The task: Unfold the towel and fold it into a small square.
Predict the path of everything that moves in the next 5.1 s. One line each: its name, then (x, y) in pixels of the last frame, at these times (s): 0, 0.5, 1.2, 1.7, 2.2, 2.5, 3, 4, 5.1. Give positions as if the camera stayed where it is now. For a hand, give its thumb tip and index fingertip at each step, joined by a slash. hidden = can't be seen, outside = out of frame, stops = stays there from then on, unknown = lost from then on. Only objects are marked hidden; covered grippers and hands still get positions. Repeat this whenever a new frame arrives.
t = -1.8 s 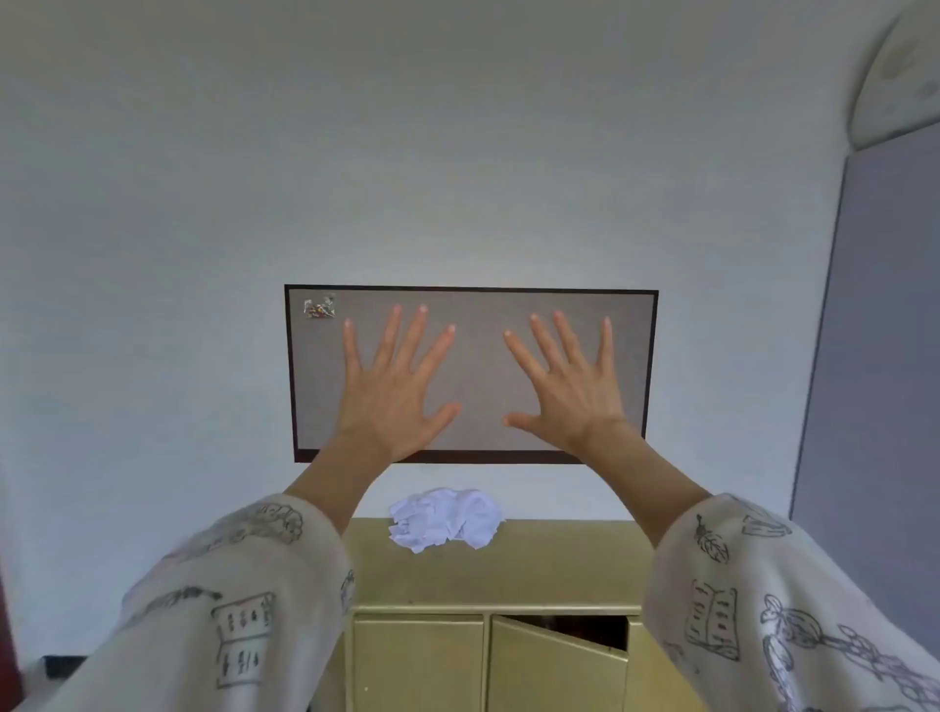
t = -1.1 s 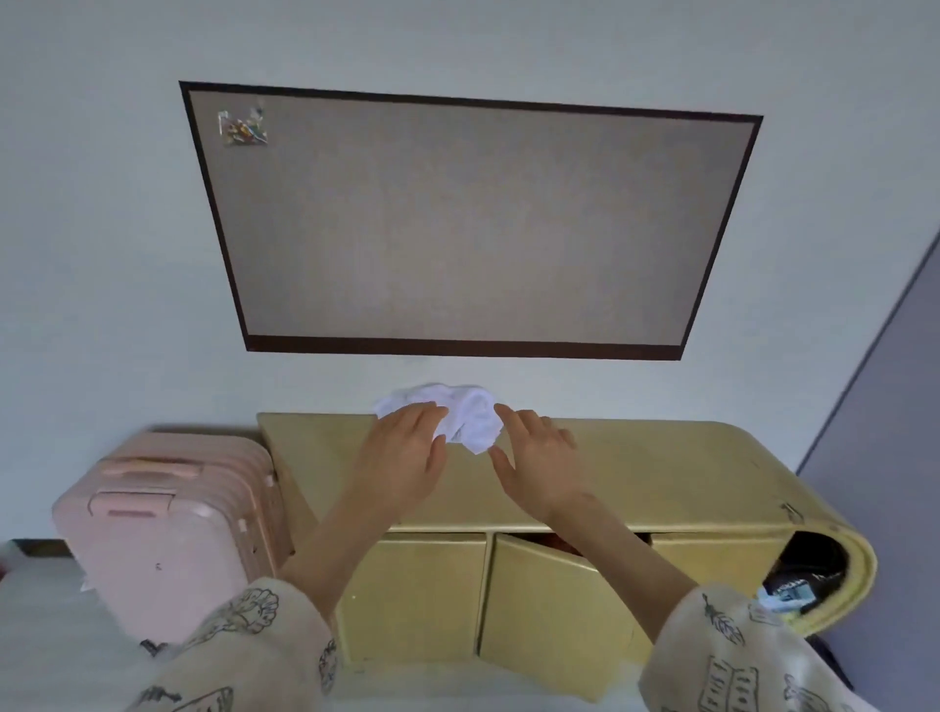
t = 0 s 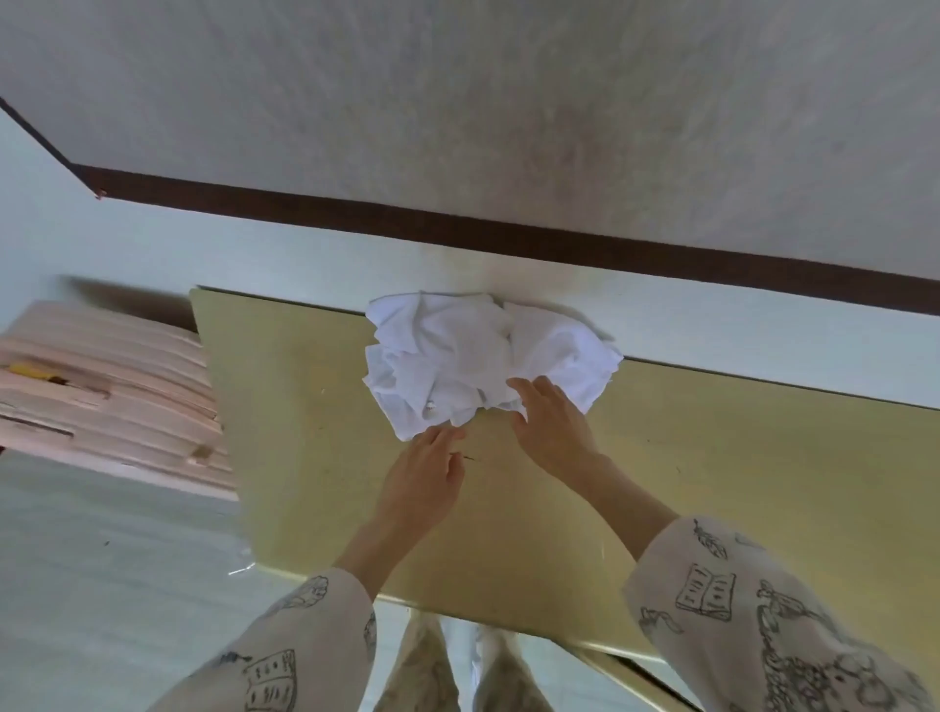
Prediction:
small white towel: (473, 345) (465, 342) (514, 300) (671, 375) (742, 439) (707, 544) (616, 582) (601, 561) (600, 562)
left hand: (454, 447)/(465, 422) (427, 406)/(440, 378) (446, 306)/(438, 307) (528, 306)/(512, 317) (584, 333)/(595, 340) (548, 514)/(559, 524) (513, 528)/(519, 532) (517, 491)/(518, 490) (510, 488)/(497, 472)
right hand: (517, 407)/(509, 375) (502, 399)/(499, 384) (612, 250)/(605, 264) (882, 316)/(871, 320) outside (844, 546)/(853, 547) (714, 559)/(713, 571) (692, 531)/(690, 537) (691, 520)/(703, 522)

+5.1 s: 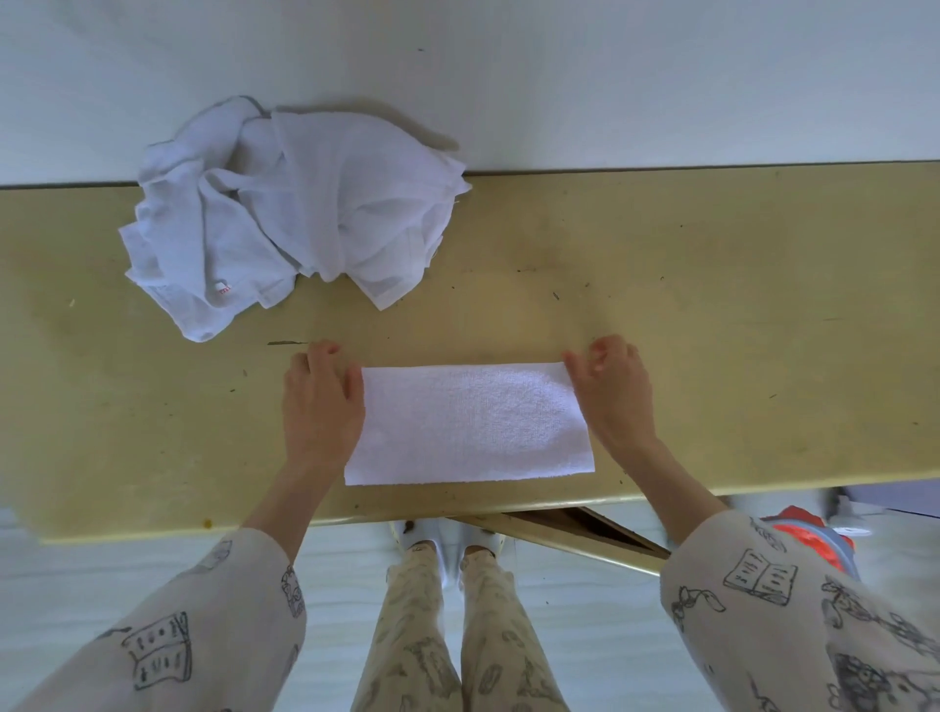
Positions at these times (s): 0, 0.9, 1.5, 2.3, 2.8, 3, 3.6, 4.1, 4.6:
small white towel: (468, 424) (469, 424) (463, 425) (462, 423) (514, 418) (507, 412) (515, 418) stops
left hand: (351, 367)/(335, 352) (426, 403)/(422, 367) (387, 375)/(362, 369) (364, 386)/(356, 409) (492, 354)/(484, 365) (541, 373)/(528, 378) (497, 416)/(503, 405) (506, 433)/(512, 401) (514, 470)/(513, 400)
right hand: (573, 351)/(589, 350) (497, 414)/(517, 368) (454, 418)/(469, 371) (453, 419)/(467, 370) (582, 402)/(563, 398) (573, 407)/(557, 412) (561, 399)/(557, 402) (569, 408)/(574, 414) (561, 442)/(568, 431)

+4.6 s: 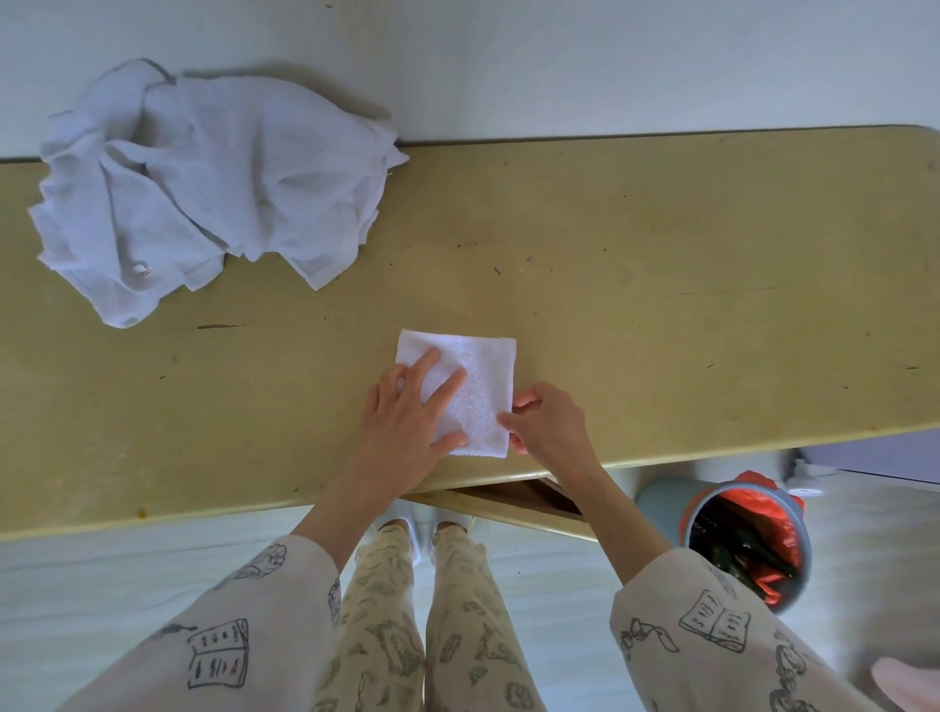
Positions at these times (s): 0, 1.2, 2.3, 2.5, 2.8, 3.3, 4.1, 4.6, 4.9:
small white towel: (457, 393) (413, 415) (356, 447) (277, 464) outside hidden hidden hidden hidden
left hand: (458, 446)/(454, 377) (387, 415)/(385, 361) (338, 448)/(327, 414) (305, 440)/(284, 365) outside unknown
right hand: (503, 417)/(510, 406) (448, 379)/(467, 352) (377, 409)/(390, 384) (322, 419)/(335, 413) (134, 541)/(170, 519) unknown

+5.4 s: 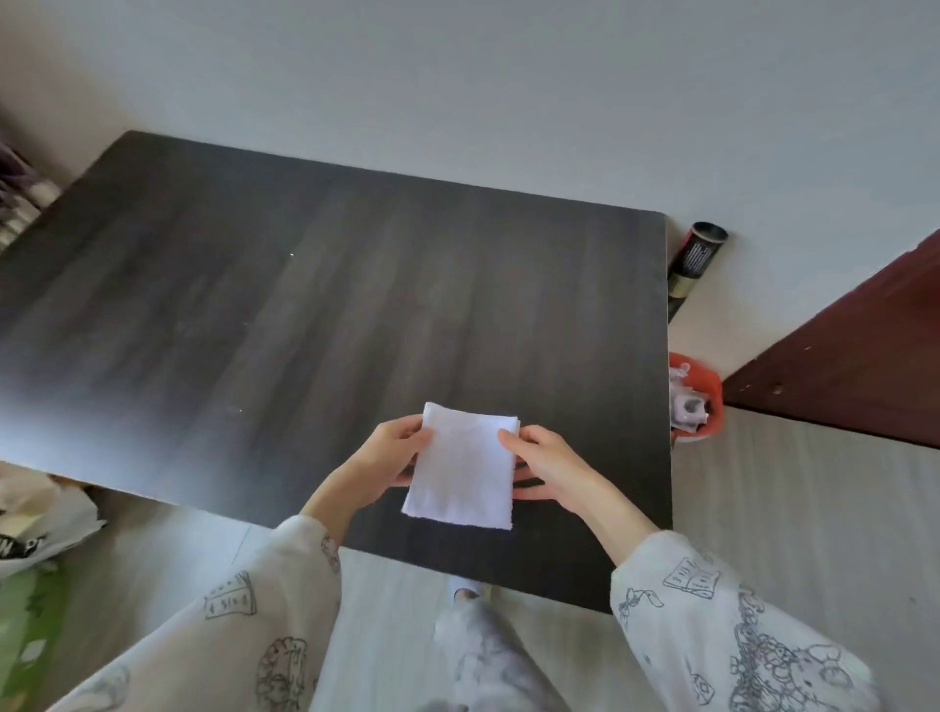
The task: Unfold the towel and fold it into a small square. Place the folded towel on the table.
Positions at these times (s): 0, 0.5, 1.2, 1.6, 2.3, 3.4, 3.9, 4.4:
small white towel: (463, 467) (454, 375) (457, 375) (459, 378) (478, 409) hidden hidden hidden
left hand: (428, 431)/(450, 430) (428, 367)/(437, 365) (432, 373)/(430, 367) (432, 374)/(429, 368) (611, 507)/(622, 507) unknown
right hand: (500, 433)/(501, 439) (502, 388)/(495, 385) (511, 374)/(513, 383) (510, 381)/(519, 383) (737, 630)/(719, 624) unknown

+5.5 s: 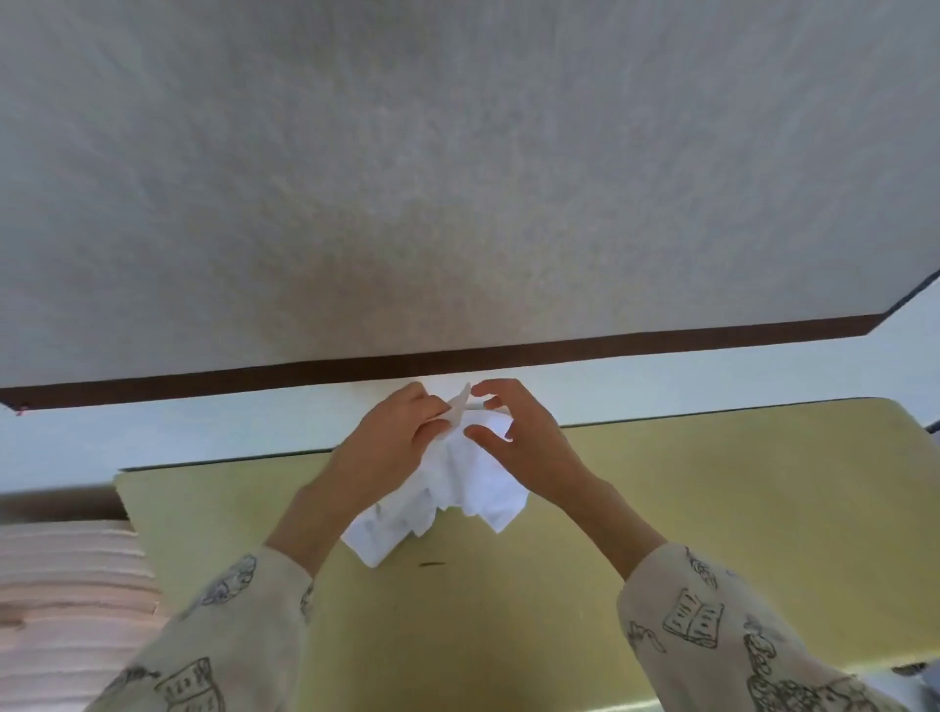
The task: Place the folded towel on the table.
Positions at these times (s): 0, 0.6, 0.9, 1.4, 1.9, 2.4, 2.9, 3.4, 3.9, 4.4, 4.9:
small white towel with tag: (446, 455) (642, 510) (743, 400) (710, 507) (669, 575) (657, 576) stops
left hand: (440, 407)/(448, 407) (564, 433)/(560, 433) (628, 351)/(628, 343) (619, 519)/(623, 521) (614, 518)/(602, 519) (593, 507)/(594, 504) (598, 506)/(597, 504) (594, 506)/(588, 497) (659, 562)/(656, 533) (638, 551)/(637, 521) (612, 531)/(598, 495)
right hand: (469, 422)/(466, 389) (725, 403)/(736, 406) (892, 330)/(896, 333) (823, 570)/(827, 570) (759, 574)/(760, 576) (740, 568)/(741, 569) (741, 558)/(734, 556) (745, 559)/(740, 555) (746, 546)/(741, 546) (678, 568)/(683, 543) (667, 573)/(681, 540)

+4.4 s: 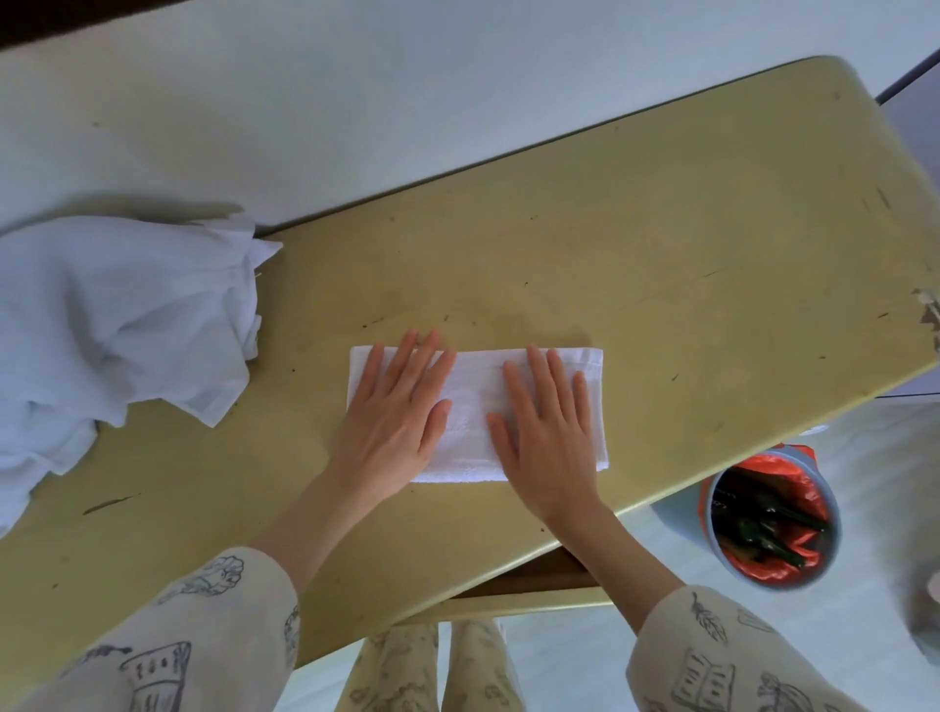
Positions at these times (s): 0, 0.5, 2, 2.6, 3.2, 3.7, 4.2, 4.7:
small white towel with tag: (476, 414) (474, 413) (471, 414) (537, 419) stops
left hand: (439, 397)/(443, 349) (391, 380)/(371, 326) (347, 362)/(354, 400) (526, 356)/(526, 369) (532, 394)/(550, 373) (521, 437)/(522, 392) (521, 438)/(521, 383) (521, 440)/(529, 382)
right hand: (498, 406)/(511, 364) (485, 416)/(512, 359) (450, 428)/(469, 370) (600, 416)/(578, 417) (580, 402)/(571, 412) (587, 396)/(581, 406) (591, 420)/(597, 422) (593, 362)/(609, 396)

